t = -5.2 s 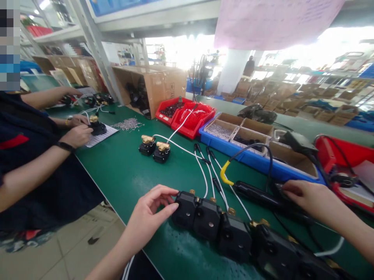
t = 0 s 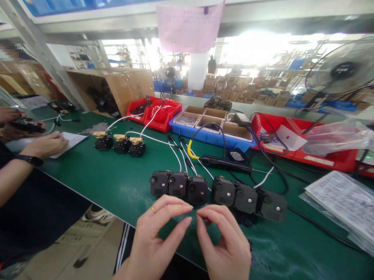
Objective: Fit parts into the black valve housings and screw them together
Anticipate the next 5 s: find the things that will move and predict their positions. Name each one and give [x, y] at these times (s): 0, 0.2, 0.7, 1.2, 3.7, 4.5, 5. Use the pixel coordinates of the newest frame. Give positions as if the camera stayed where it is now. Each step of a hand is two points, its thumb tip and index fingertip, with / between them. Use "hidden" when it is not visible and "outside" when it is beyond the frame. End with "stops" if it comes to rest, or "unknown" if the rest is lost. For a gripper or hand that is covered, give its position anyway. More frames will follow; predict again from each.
left hand: [187, 214]/[193, 208] [187, 194]/[192, 179] [193, 191]/[202, 184] [194, 193]/[202, 185] unknown
right hand: [201, 214]/[197, 218] [199, 199]/[194, 201] [196, 188]/[190, 191] [198, 186]/[193, 192] [212, 236]/[212, 244] [233, 195]/[228, 197] [223, 186]/[220, 191]

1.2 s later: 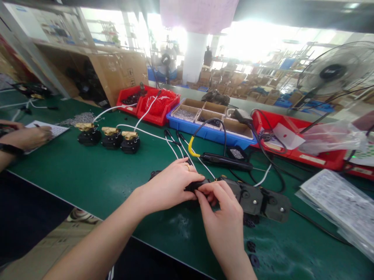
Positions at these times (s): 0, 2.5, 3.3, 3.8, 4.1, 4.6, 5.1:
right hand: [203, 189]/[198, 195] [220, 245]/[220, 254] [241, 199]/[237, 202] [229, 189]/[226, 194] [228, 187]/[227, 193] [230, 187]/[228, 193] [231, 189]/[226, 192]

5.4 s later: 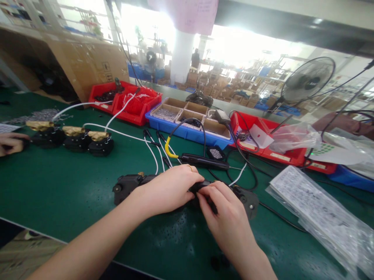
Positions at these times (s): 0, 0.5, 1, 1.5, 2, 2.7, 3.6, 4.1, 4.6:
left hand: [192, 194]/[204, 187] [193, 195]/[204, 186] [198, 177]/[201, 169] [210, 204]/[217, 198] [212, 203]/[221, 192] [214, 199]/[219, 192] [217, 195]/[219, 187] stops
right hand: [203, 192]/[198, 197] [216, 199]/[210, 201] [187, 223]/[175, 227] [199, 227]/[185, 226] [231, 206]/[226, 208] [223, 197]/[221, 202] [214, 151]/[216, 151] [211, 151]/[216, 151] [218, 145]/[223, 148]

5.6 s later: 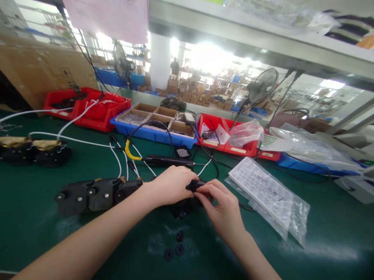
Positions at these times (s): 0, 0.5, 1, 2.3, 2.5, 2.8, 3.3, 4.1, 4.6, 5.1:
black electric screwdriver with red cable sleeve: hidden hidden hidden [219, 129] [271, 117] [306, 160] [267, 176] [343, 251] outside [301, 247]
right hand: [200, 191]/[197, 195] [198, 190]/[196, 194] [204, 181]/[208, 184] [211, 124]/[215, 123] [256, 115]/[260, 112] [329, 141]/[309, 138] [334, 255]/[338, 226] unknown

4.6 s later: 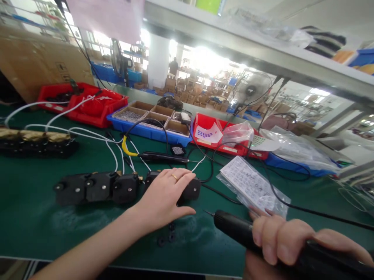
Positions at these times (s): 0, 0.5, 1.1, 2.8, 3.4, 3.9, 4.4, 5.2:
black electric screwdriver with red cable sleeve: [295, 249] [263, 217] [274, 218] [240, 222] [229, 221] [216, 223] [208, 222] [170, 212]
left hand: [193, 211]/[196, 178] [192, 193]/[196, 183] [192, 189]/[199, 187] [192, 193]/[199, 193] [192, 193]/[198, 193] [193, 194]/[199, 192] [174, 200]/[186, 175] [169, 189]/[180, 187]
right hand: [339, 259]/[309, 240] [326, 261]/[273, 200] [286, 236]/[265, 202] [225, 233]/[254, 215] [237, 239]/[242, 216] [217, 227]/[217, 228] [234, 244]/[229, 234] [185, 218]/[175, 202]

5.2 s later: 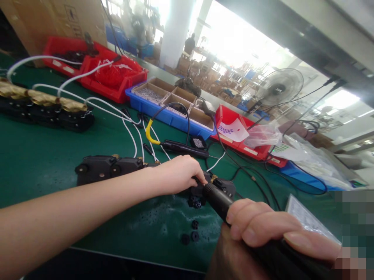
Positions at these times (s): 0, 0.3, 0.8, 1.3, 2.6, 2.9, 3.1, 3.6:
black electric screwdriver with red cable sleeve: [269, 245] [261, 244] [263, 244] [250, 259] hidden [220, 256] [210, 257] hidden
left hand: [195, 184]/[206, 184] [194, 186]/[204, 183] [193, 188]/[210, 178] [175, 193]/[184, 174] [177, 193]/[183, 178] [177, 192]/[184, 177] [178, 189]/[183, 178] [179, 191]/[185, 172]
right hand: [303, 263]/[298, 243] [287, 258]/[297, 241] outside/[314, 263] unknown

